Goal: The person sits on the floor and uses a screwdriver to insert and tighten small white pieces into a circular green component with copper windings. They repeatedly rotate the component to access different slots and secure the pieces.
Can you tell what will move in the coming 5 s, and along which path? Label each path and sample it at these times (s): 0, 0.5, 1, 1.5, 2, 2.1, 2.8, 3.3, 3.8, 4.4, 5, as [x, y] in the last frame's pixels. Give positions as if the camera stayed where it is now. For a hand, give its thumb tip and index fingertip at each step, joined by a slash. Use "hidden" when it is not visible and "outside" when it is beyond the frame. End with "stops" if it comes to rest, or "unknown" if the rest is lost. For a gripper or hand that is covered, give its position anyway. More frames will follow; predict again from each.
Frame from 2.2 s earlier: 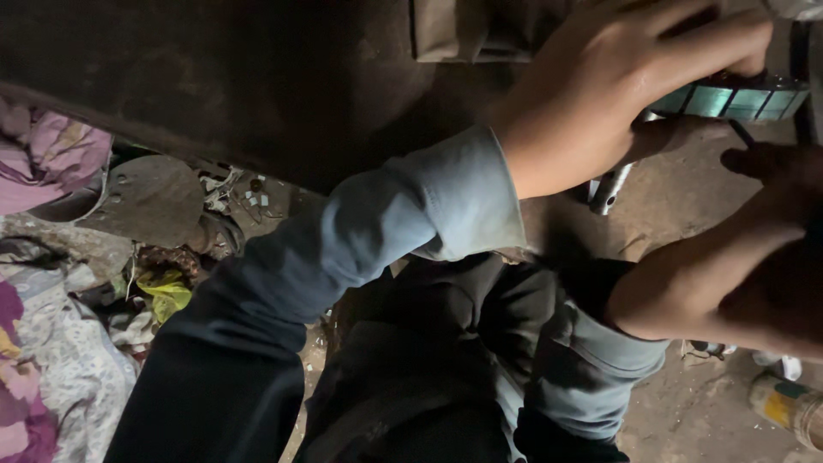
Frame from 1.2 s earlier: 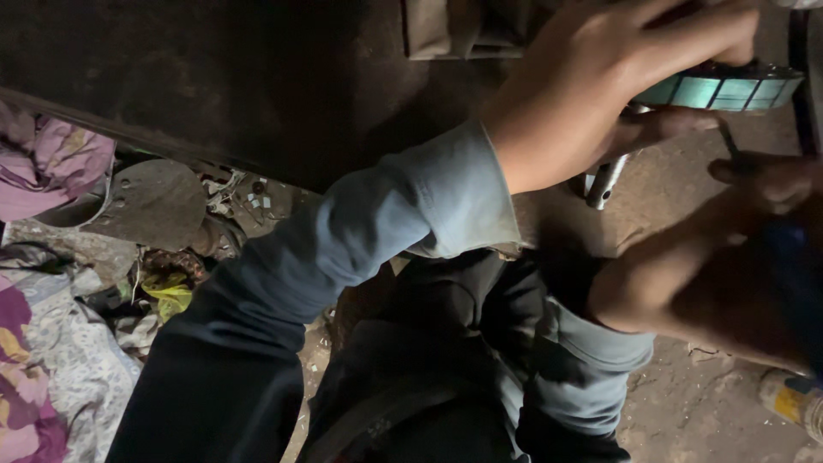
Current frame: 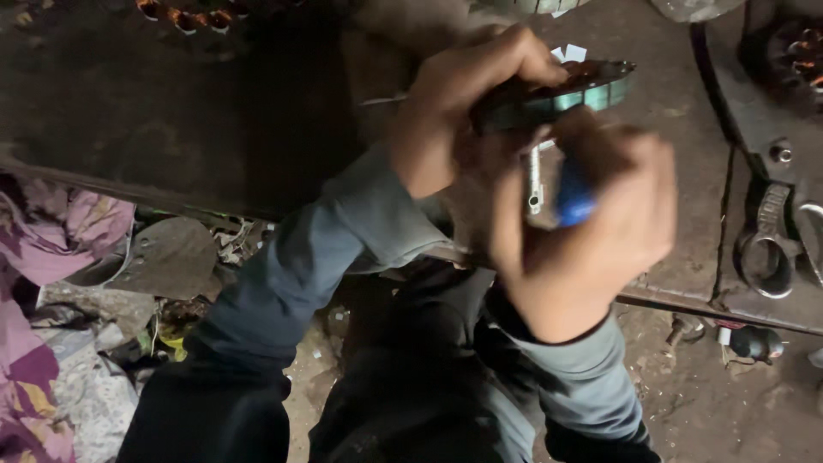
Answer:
green-rimmed stator with copper windings and shaft: [556, 96] [547, 84] [549, 72] [547, 76] [548, 80] [547, 81] [544, 82] [550, 85] stops
blue-handled screwdriver: [572, 174] [689, 186] [652, 83] [637, 96] stops
small white insulation piece: hidden hidden hidden hidden [581, 113] [567, 107] [565, 113] [572, 111] [574, 107] hidden hidden
left hand: [543, 127]/[540, 80] [544, 108]/[537, 60] [547, 106]/[541, 54] [532, 111]/[541, 61] [545, 117]/[539, 68] [544, 120]/[538, 69] [544, 120]/[537, 74] [550, 122]/[540, 69] [551, 114]/[541, 70] [544, 124]/[554, 70] [539, 118]/[555, 68]
right hand: [526, 158]/[580, 132] [637, 160]/[641, 136] [637, 125]/[674, 97] [557, 196]/[558, 165] [608, 121]/[622, 131] [598, 128]/[609, 130] [581, 133]/[591, 135] [597, 133]/[599, 123] [579, 132]/[573, 112] [564, 126]/[573, 120] [581, 156]/[572, 127]

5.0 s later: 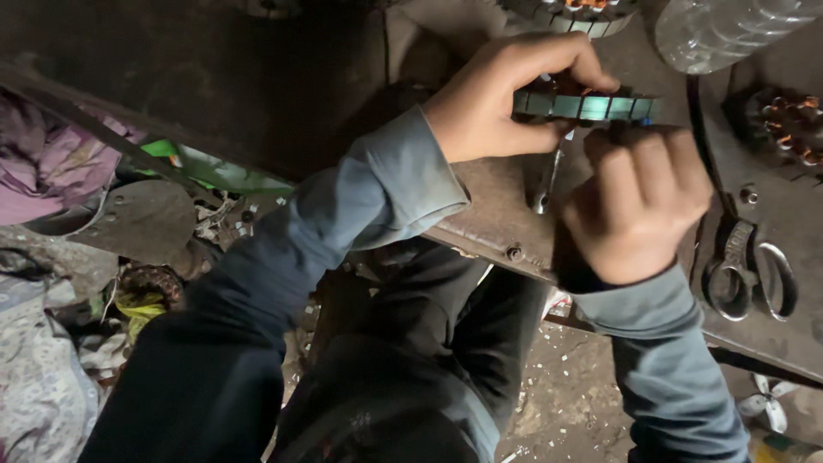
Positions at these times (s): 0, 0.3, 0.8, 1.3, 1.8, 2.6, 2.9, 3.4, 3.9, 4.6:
green-rimmed stator with copper windings and shaft: [585, 104] [582, 104] [576, 106] [570, 133] [562, 128] [569, 134] [590, 128] [566, 67] [552, 84] [555, 93]
blue-handled screwdriver: [647, 123] [647, 123] [647, 123] [647, 123] [647, 123] [647, 123] [647, 123] [653, 94] outside [705, 157]
left hand: [566, 134]/[591, 89] [564, 146]/[582, 89] [569, 135]/[577, 83] [548, 182]/[569, 111] [554, 181]/[563, 101] [556, 145]/[570, 124] [566, 149]/[590, 127] [560, 90]/[545, 50] [548, 102]/[535, 62] [554, 121]/[573, 65]
right hand: [602, 171]/[601, 142] [597, 160]/[609, 138] [575, 140]/[629, 70] [573, 143]/[608, 103] [593, 162]/[621, 106] [601, 154]/[636, 113] [622, 149]/[662, 108] [648, 109]/[689, 105] [792, 140]/outside [696, 135]/[765, 130]

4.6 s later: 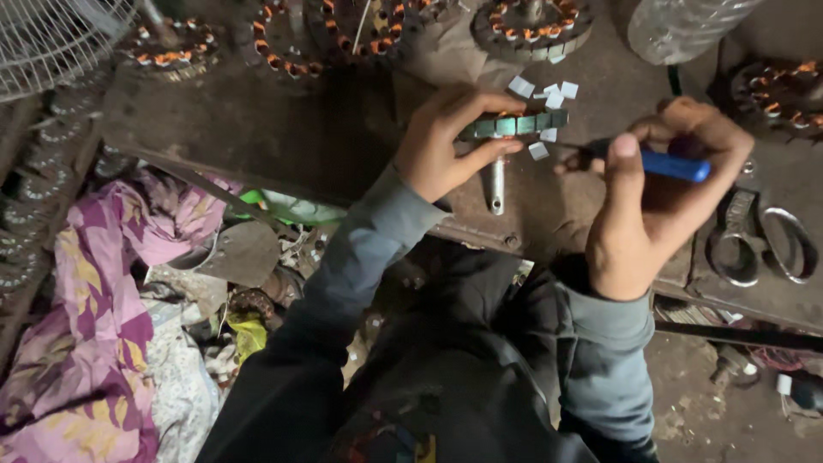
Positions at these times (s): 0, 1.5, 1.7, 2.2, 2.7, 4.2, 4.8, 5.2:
blue-handled screwdriver: [624, 157] [647, 140] [617, 134] [640, 166] hidden [608, 132] stops
small white insulation piece: [539, 150] [539, 150] [539, 150] [539, 150] [539, 150] [516, 146] [522, 137] [518, 139]
left hand: [516, 145]/[516, 103] [516, 144]/[504, 110] stops
right hand: [613, 141]/[668, 128] [650, 125]/[703, 122] [616, 122]/[663, 116] [645, 143]/[704, 140] [601, 144]/[606, 101] [542, 157]/[536, 151] [536, 159]/[535, 151] [526, 160]/[529, 154]

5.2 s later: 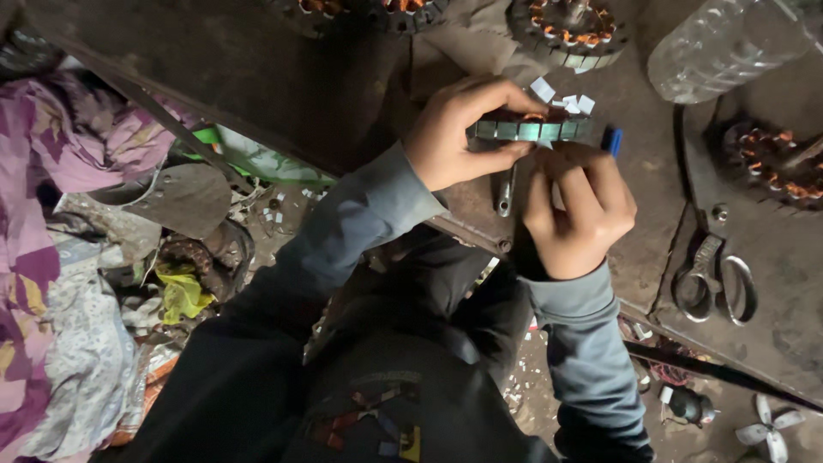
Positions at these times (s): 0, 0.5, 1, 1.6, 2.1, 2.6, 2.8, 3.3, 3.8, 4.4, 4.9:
green-rimmed stator with copper windings and shaft: [529, 129] [528, 129] [535, 129] [536, 132] [538, 139] [534, 150] [533, 149] [539, 155] [555, 159] [567, 156] [585, 160]
blue-handled screwdriver: [612, 152] [612, 152] [612, 152] [612, 152] [612, 152] [612, 152] [612, 152] [622, 221] [559, 287] [580, 263] [584, 223]
left hand: [523, 147]/[534, 111] [518, 151]/[534, 112] [520, 150]/[540, 113] [524, 155]/[538, 116] [527, 159]/[539, 118] [520, 186]/[537, 128] [535, 196]/[538, 125] [525, 165]/[532, 134] [542, 179]/[565, 158] [555, 163]/[571, 141] [574, 188]/[589, 139]
right hand: [543, 168]/[550, 162] [530, 161]/[535, 144] [548, 170]/[549, 154] [554, 166]/[561, 155] [539, 152]/[584, 102] [541, 171]/[572, 135] [612, 203]/[603, 152] [650, 255]/[626, 217] [555, 308]/[567, 292] [575, 273]/[583, 252] [576, 228]/[584, 211]

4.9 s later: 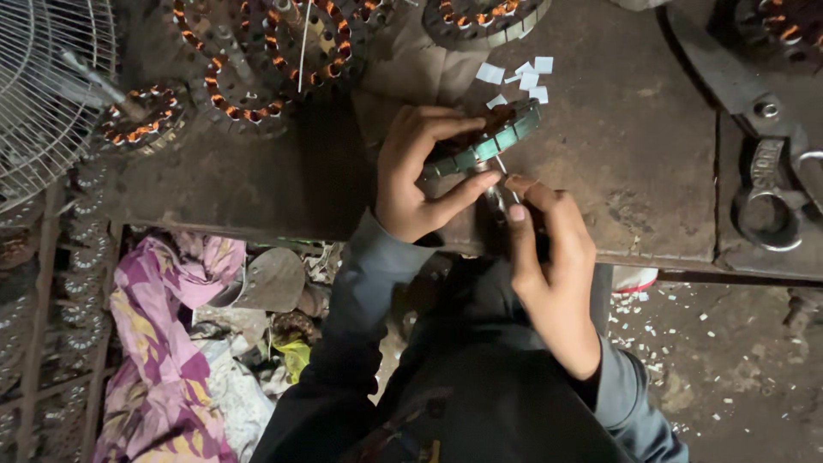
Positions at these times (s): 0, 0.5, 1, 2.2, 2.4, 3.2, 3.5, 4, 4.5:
green-rimmed stator with copper windings and shaft: [484, 143] [474, 144] [474, 141] [469, 137] [472, 143] [486, 131] [492, 126] [493, 132] [495, 132]
blue-handled screwdriver: [519, 202] [506, 197] [509, 191] [501, 179] [508, 190] [515, 191] [514, 186] [525, 181] [535, 183]
left hand: [491, 172]/[473, 124] [485, 171]/[470, 126] [491, 173]/[471, 121] [477, 160]/[464, 120] [480, 164]/[464, 122] [497, 166]/[494, 107] [499, 163]/[500, 103] [506, 163]/[499, 110] [506, 165]/[493, 119]
right hand: [518, 207]/[518, 187] [507, 207]/[512, 183] [504, 201]/[512, 181] [502, 210]/[506, 162] [500, 211]/[508, 163] [511, 204]/[516, 179] [511, 197]/[516, 184] [524, 194]/[527, 184] [537, 201]/[540, 180]

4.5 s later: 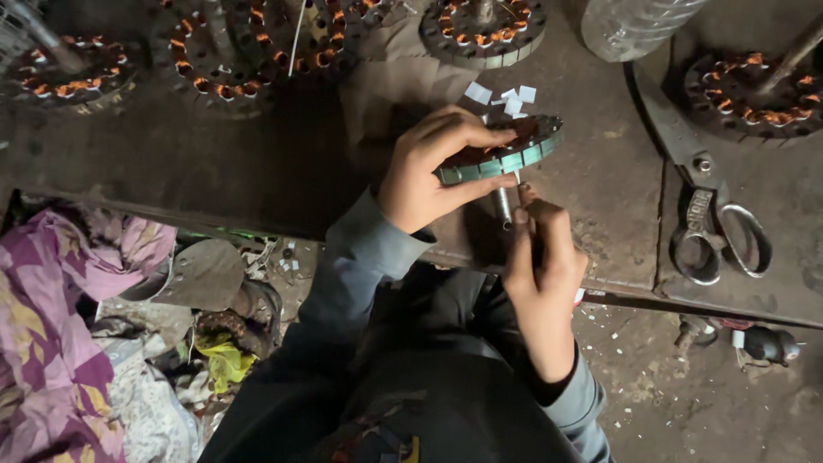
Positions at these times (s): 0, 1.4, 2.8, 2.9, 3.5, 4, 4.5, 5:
green-rimmed stator with copper windings and shaft: [500, 150] [504, 150] [497, 138] [495, 137] [484, 137] [492, 139] [494, 147] [490, 141]
blue-handled screwdriver: [525, 203] [528, 199] [591, 260] [593, 228] [562, 175] [562, 167] [592, 159] [648, 179]
left hand: [506, 182]/[502, 138] [506, 178]/[500, 140] [498, 152]/[503, 116] [499, 153]/[504, 114] [501, 163]/[495, 121] [502, 160]/[497, 120] [508, 161]/[498, 129] [500, 161]/[488, 127]
right hand: [526, 220]/[531, 201] [528, 216]/[527, 185] [583, 261]/[600, 249] [600, 235]/[616, 229] [555, 176]/[588, 165] [549, 157]/[569, 161] [622, 144]/[621, 155] [711, 161]/[714, 175]

